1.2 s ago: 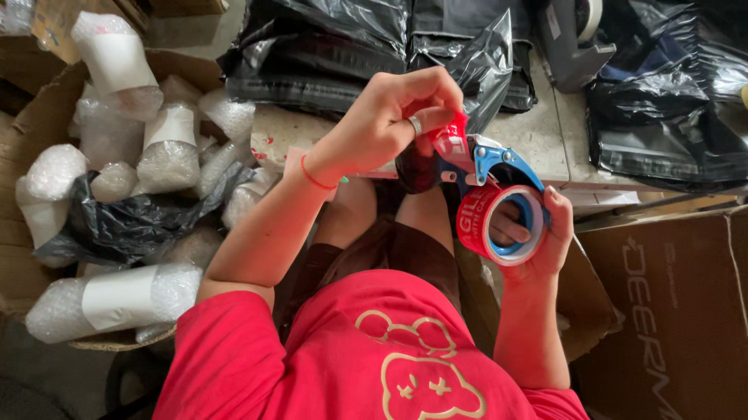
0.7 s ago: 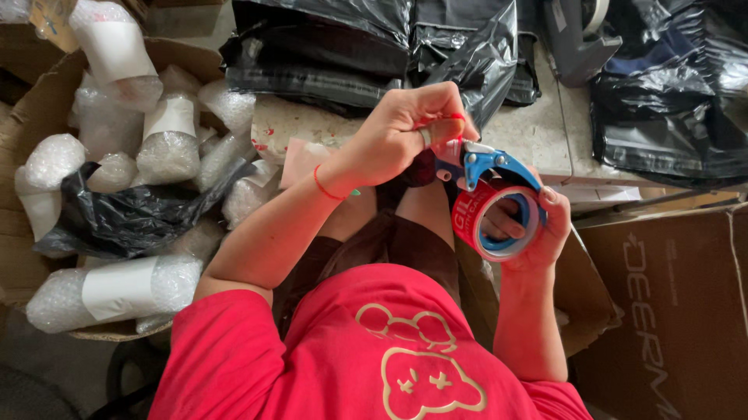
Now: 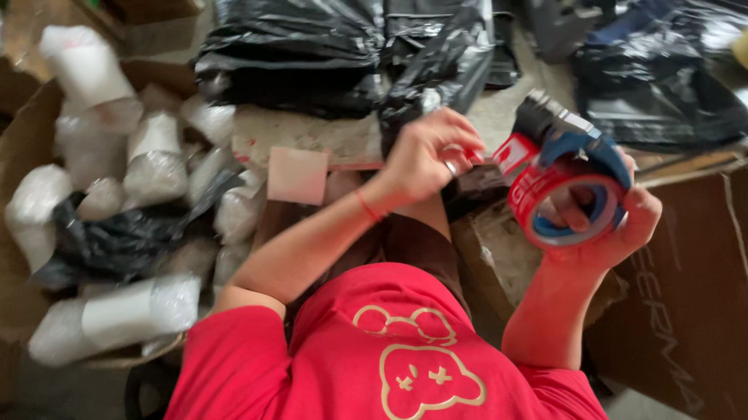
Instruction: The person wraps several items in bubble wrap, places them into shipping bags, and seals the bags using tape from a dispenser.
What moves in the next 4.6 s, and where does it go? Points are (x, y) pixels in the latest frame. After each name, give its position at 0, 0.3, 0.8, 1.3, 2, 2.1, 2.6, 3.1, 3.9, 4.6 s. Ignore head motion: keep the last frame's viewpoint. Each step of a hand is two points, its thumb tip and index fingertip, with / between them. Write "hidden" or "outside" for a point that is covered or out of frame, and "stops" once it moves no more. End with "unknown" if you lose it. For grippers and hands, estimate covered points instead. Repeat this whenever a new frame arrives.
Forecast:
blue tape dispenser with red fragile tape: (563, 177) (628, 180) (601, 184) (553, 170) (500, 129) (488, 140) (473, 127) (484, 157) (477, 135) (477, 177)
filled black plastic shipping bag: (435, 77) (435, 77) (435, 77) (435, 77) (435, 77) (435, 77) (407, 83) (412, 82) (418, 82) (415, 74)
left hand: (468, 160)/(483, 151) (538, 218)/(549, 218) (530, 117)/(560, 152) (497, 123)/(500, 136) unknown
right hand: (643, 196)/(601, 177) (708, 212)/(647, 203) (677, 215)/(656, 181) (621, 194)/(603, 159) (518, 159)/(541, 132) (505, 161)/(522, 136) (488, 146)/(503, 122) (491, 176)/(503, 152) (478, 148)/(497, 125) (468, 185)/(474, 164)

